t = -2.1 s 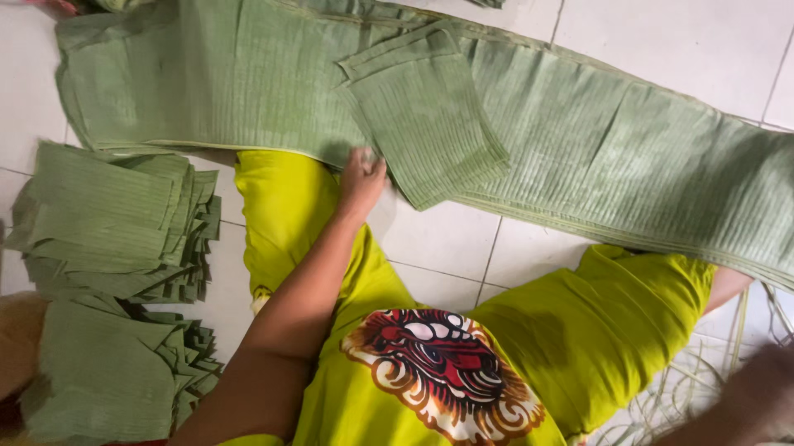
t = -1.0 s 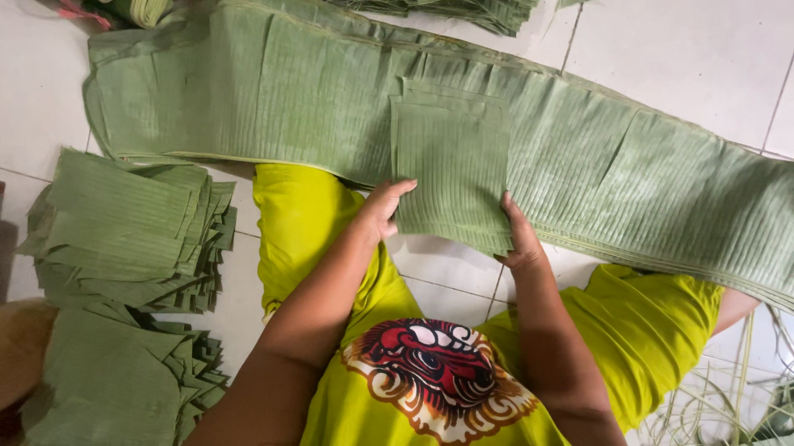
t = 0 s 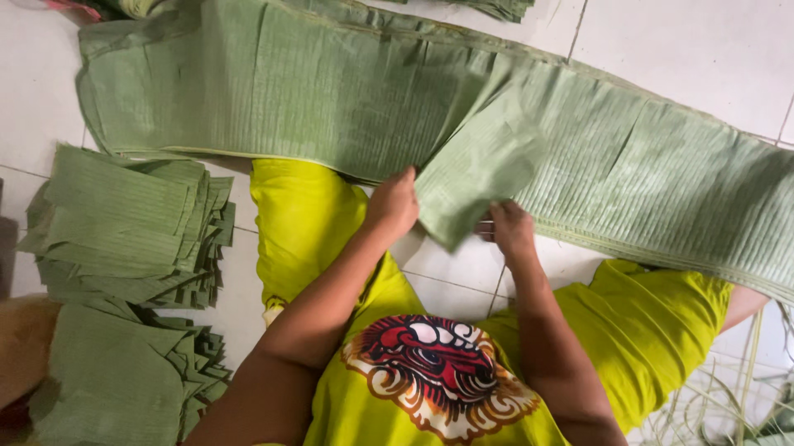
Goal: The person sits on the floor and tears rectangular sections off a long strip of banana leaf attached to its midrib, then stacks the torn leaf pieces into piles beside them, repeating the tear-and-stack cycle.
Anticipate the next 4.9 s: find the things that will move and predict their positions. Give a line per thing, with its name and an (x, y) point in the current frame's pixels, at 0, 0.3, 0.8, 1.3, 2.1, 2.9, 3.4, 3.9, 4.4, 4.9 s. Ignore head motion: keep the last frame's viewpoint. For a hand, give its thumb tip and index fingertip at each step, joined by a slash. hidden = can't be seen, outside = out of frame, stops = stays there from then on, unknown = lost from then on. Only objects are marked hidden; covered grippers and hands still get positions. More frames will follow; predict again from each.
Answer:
stack of banana leaf pieces: (478, 161) (303, 45) outside outside hidden hidden hidden hidden hidden hidden
long banana leaf strip: (564, 149) (564, 149) (564, 149) (564, 149) (534, 122) (657, 69) (659, 72) (666, 90) (671, 105) (655, 103)
small banana leaf end pieces: hidden hidden hidden hidden hidden hidden hidden (425, 122) (440, 123) (375, 103)
left hand: (410, 187)/(409, 172) (237, 86)/(242, 87) outside outside (445, 175)/(447, 169) (447, 170)/(450, 159) (464, 160)/(476, 146) (462, 160)/(473, 143) (420, 136)/(398, 79) (334, 113)/(328, 102)
right hand: (496, 207)/(497, 206) (570, 201)/(591, 184) (559, 199)/(585, 180) (561, 192)/(586, 173) (529, 186)/(509, 191) unknown

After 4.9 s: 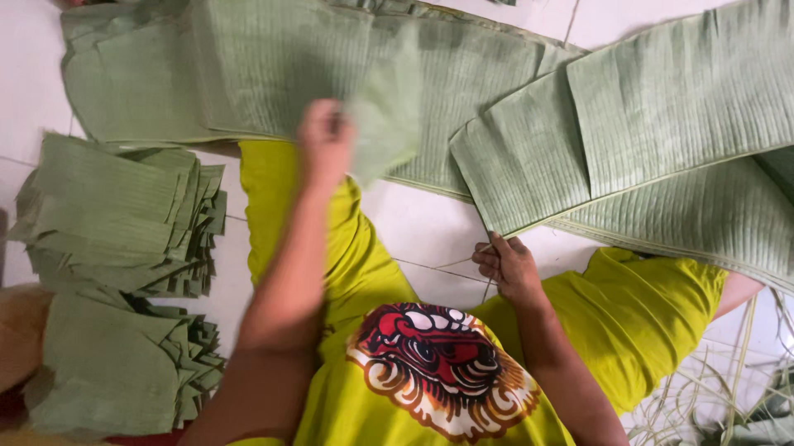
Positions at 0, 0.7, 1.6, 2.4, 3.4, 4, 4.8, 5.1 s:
long banana leaf strip: (658, 109) (634, 123) (666, 103) (667, 108) (646, 125) (634, 117) (664, 135) (686, 148)
small banana leaf end pieces: (385, 111) (117, 354) stops
stack of banana leaf pieces: hidden hidden hidden (460, 157) (448, 184) (447, 169) (446, 150) (448, 146)
left hand: (345, 121)/(339, 111) (42, 380)/(20, 381) (493, 179)/(505, 146) (509, 200)/(526, 172) (489, 162)/(497, 128) (510, 206)/(515, 186) (508, 180)/(513, 152) (486, 143)/(483, 98)
right hand: (496, 235)/(490, 244) (497, 239)/(489, 250) (574, 315)/(573, 314) (565, 218)/(558, 221) (556, 300)/(555, 288) (570, 163)/(565, 164) (598, 186)/(594, 185) (650, 244)/(648, 249)

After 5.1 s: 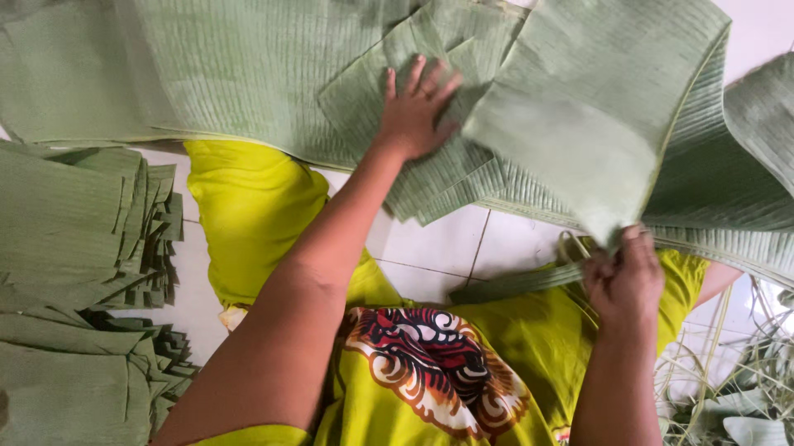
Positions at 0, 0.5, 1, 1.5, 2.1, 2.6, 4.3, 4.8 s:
long banana leaf strip: (664, 124) (629, 167) (636, 169) (632, 157) (610, 184) (608, 179) (534, 131) (548, 166)
stack of banana leaf pieces: (416, 124) (406, 121) (418, 118) (405, 126) (380, 131) (395, 127) (380, 141) (380, 141)
left hand: (456, 121)/(452, 70) (445, 131)/(446, 89) (454, 146)/(478, 122) (470, 159)/(483, 129) (427, 79)/(412, 43) (439, 128)/(435, 87) (405, 70)/(450, 88) (484, 135)/(486, 104)
right hand: (622, 228)/(620, 233) (433, 240)/(432, 240) (553, 174)/(556, 161) (542, 154)/(535, 163) (457, 230)/(456, 238) (526, 256)/(513, 257) (551, 238)/(542, 226) (536, 297)/(526, 294)

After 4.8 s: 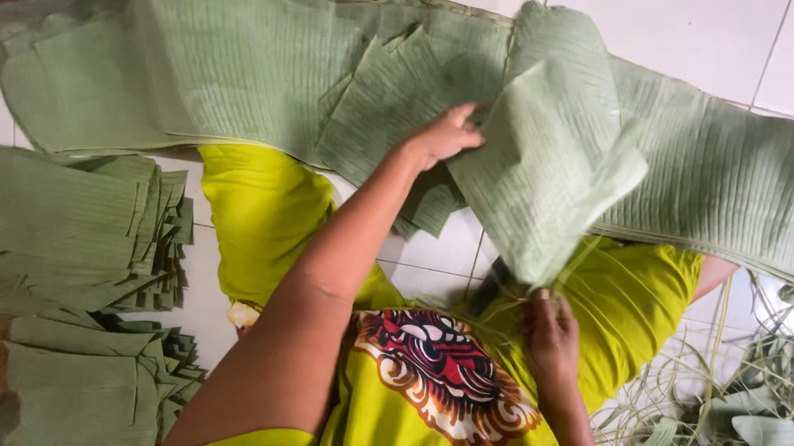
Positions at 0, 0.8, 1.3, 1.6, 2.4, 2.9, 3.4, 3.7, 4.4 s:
long banana leaf strip: (546, 167) (472, 92) (475, 75) (477, 63) (481, 119) (463, 104) (464, 98) (502, 72) hidden
stack of banana leaf pieces: (397, 118) (397, 118) (397, 118) (397, 118) (397, 118) (397, 118) (397, 118) (382, 114) (375, 136)
thin leaf and rib scraps: hidden hidden (566, 191) (584, 169) stops
left hand: (483, 139)/(485, 109) (426, 140)/(431, 104) (437, 152)/(447, 116) (448, 156)/(459, 128) (416, 93)/(407, 54) (437, 139)/(443, 104) (446, 156)/(459, 134) (450, 158)/(461, 135) (449, 119)/(445, 78)
right hand: (539, 293)/(528, 291) (451, 252)/(445, 243) (590, 240)/(616, 200) (498, 123)/(509, 127) (448, 222)/(447, 236) (452, 283)/(446, 283) (529, 162)/(521, 160) (504, 146)/(506, 153) (439, 240)/(439, 249)

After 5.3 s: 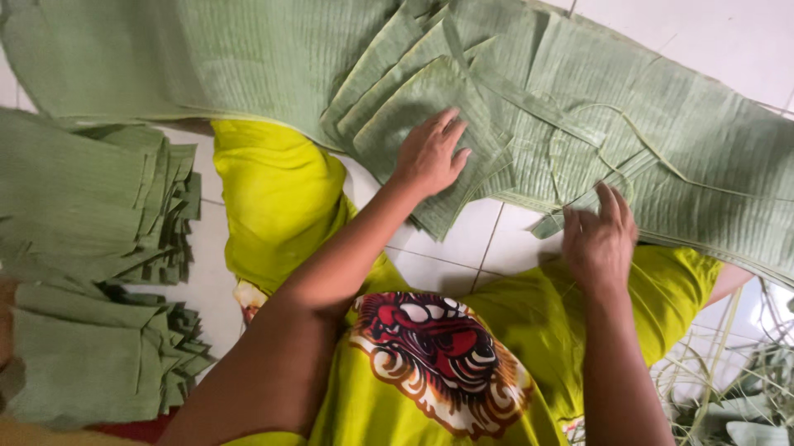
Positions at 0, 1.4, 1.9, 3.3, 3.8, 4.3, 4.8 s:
stack of banana leaf pieces: (419, 124) (483, 191) (521, 147) (473, 150) outside hidden hidden
left hand: (469, 154)/(458, 124) (420, 171)/(424, 129) (428, 153)/(434, 129) (414, 169)/(419, 164) outside unknown
right hand: (569, 220)/(576, 209) (523, 186)/(519, 169) (508, 183)/(517, 170) (509, 176)/(504, 177) (516, 179)/(517, 184) (513, 189)/(515, 191) (514, 190)/(516, 193)

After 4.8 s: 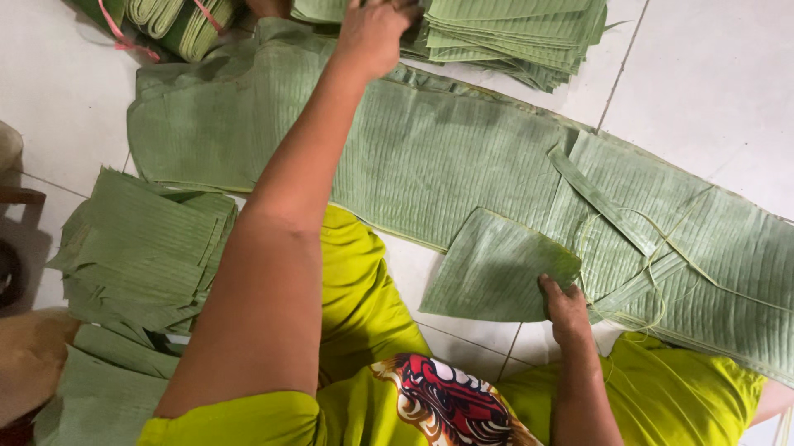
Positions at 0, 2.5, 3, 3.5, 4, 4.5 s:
long banana leaf strip: (527, 192) (527, 192) (527, 192) (564, 205) (525, 188) (645, 222)
right hand: (545, 278)/(547, 280) (669, 298)/(677, 297) (753, 432)/(756, 427) (532, 284)/(518, 281) (705, 287)/(691, 290) (738, 303)/(734, 299)

